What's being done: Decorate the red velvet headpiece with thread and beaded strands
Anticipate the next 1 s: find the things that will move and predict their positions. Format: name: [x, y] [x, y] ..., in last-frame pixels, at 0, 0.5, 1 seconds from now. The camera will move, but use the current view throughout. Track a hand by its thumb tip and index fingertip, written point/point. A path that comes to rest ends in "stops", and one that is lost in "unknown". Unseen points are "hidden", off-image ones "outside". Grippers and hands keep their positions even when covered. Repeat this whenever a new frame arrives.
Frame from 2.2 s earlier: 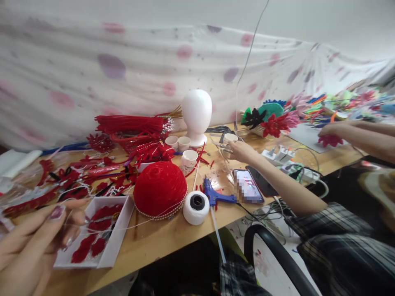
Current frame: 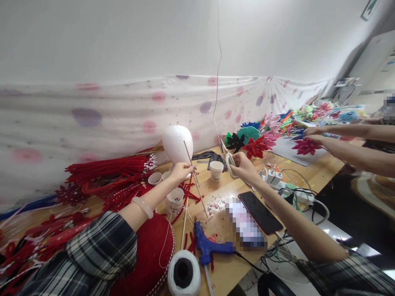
scissors with pale handles: [228, 160] [233, 167] outside
length of white thread: [168, 232] [166, 228] [103, 217]
thin wooden stick: [196, 179] [196, 203] [196, 203]
left hand: [199, 167]/[197, 166] [191, 156]/[190, 158] [86, 133]/[104, 126]
right hand: [224, 159]/[225, 158] [228, 160]/[226, 173] outside

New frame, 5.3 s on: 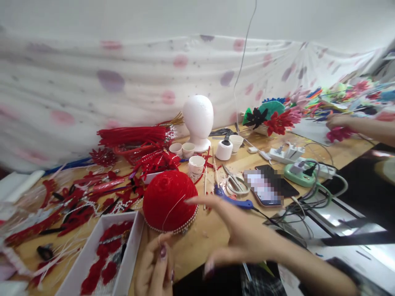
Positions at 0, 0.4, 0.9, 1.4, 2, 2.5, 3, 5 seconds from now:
length of white thread: hidden [159, 276] [162, 244] [180, 272] [164, 268] [151, 272] [154, 249] [148, 262]
white box of red decorations: [104, 255] [104, 255] [104, 255] [104, 268] [107, 246] [102, 244] stops
right hand: [199, 251]/[190, 201] [200, 250]/[199, 264] [231, 215]/[229, 220] [233, 229]/[230, 230] [183, 227]/[188, 237] [207, 212]/[207, 216] unknown

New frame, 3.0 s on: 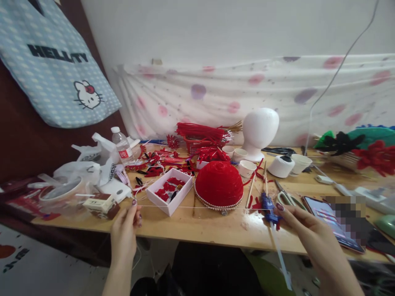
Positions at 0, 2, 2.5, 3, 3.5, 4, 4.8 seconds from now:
blue hot glue gun: [270, 210] [270, 210] [270, 210] [272, 209] [289, 205] [297, 207] [299, 201]
length of white thread: [204, 208] [194, 217] [217, 216] [203, 214] [190, 213] [191, 210] [199, 213]
short red pipe cleaner piece: hidden hidden [252, 199] [252, 199] [252, 199] [252, 199] [273, 205]
left hand: [139, 202]/[139, 207] [234, 227]/[235, 227] [226, 220]/[230, 224] unknown

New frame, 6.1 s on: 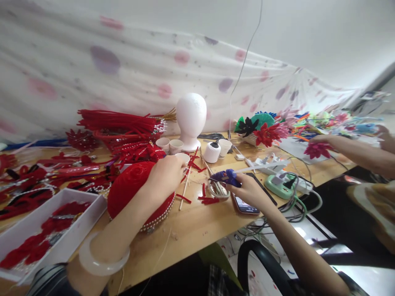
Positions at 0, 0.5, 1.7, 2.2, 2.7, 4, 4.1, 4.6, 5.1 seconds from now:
blue hot glue gun: [227, 177] [228, 171] [246, 166] [255, 167] [269, 168] [214, 225] [214, 227] [216, 227] [222, 229]
length of white thread: [162, 251] [160, 258] [165, 243] [166, 239] [169, 239] [94, 259] [96, 258] [103, 251] [109, 252]
left hand: [181, 168]/[185, 173] [163, 155]/[170, 157] [215, 163]/[214, 159] [215, 165]/[211, 163] [212, 155]/[208, 151] [155, 247]/[157, 255] [157, 253]/[160, 261] [154, 241]/[160, 242] [165, 249]/[175, 247]
right hand: [225, 184]/[223, 183] [224, 177]/[226, 179] [239, 174]/[238, 175] [249, 174]/[246, 176] [264, 172]/[255, 176] [204, 233]/[212, 239] [203, 233]/[212, 240] [206, 236]/[213, 240] [212, 239]/[219, 243]

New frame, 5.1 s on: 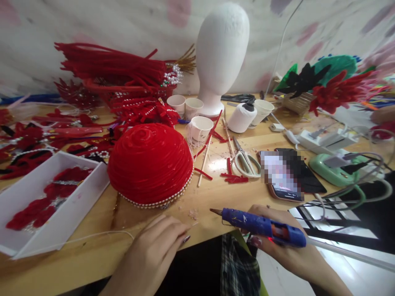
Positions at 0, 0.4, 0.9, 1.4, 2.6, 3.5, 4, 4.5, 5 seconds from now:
blue hot glue gun: [265, 227] [248, 235] [233, 234] [225, 233] [226, 229] [227, 227] [229, 227] [226, 232] [256, 222]
left hand: [182, 232]/[194, 233] [181, 231]/[194, 228] [179, 230]/[192, 226] [179, 230]/[192, 228] [178, 229]/[190, 228] [179, 230]/[189, 229] [179, 231]/[190, 230] [178, 230]/[188, 228] [179, 228]/[185, 233]
right hand: [245, 233]/[250, 234] [234, 248]/[242, 241] [233, 273]/[242, 243] [222, 273]/[240, 243] [221, 255]/[239, 241] [220, 250]/[240, 238] [227, 256]/[243, 240] [224, 261]/[239, 243] [257, 244]/[253, 229]

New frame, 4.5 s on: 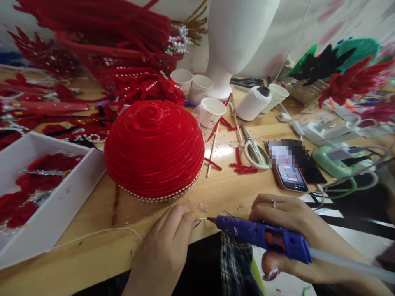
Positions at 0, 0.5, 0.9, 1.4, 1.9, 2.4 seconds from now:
blue hot glue gun: [264, 237] [301, 225] [280, 166] [263, 166] [270, 177] [270, 177]
length of white thread: [117, 229] [116, 231] [111, 233] [96, 245] outside [81, 272]
left hand: [190, 225]/[199, 222] [192, 223]/[197, 228] [193, 222]/[196, 226] [189, 220]/[191, 226] [187, 246]/[182, 243] [186, 234]/[187, 242]
right hand: [262, 269]/[259, 239] [299, 249]/[273, 224] [260, 160]/[262, 178] [248, 169]/[252, 167] [209, 254]/[206, 247] [189, 229]/[192, 240]

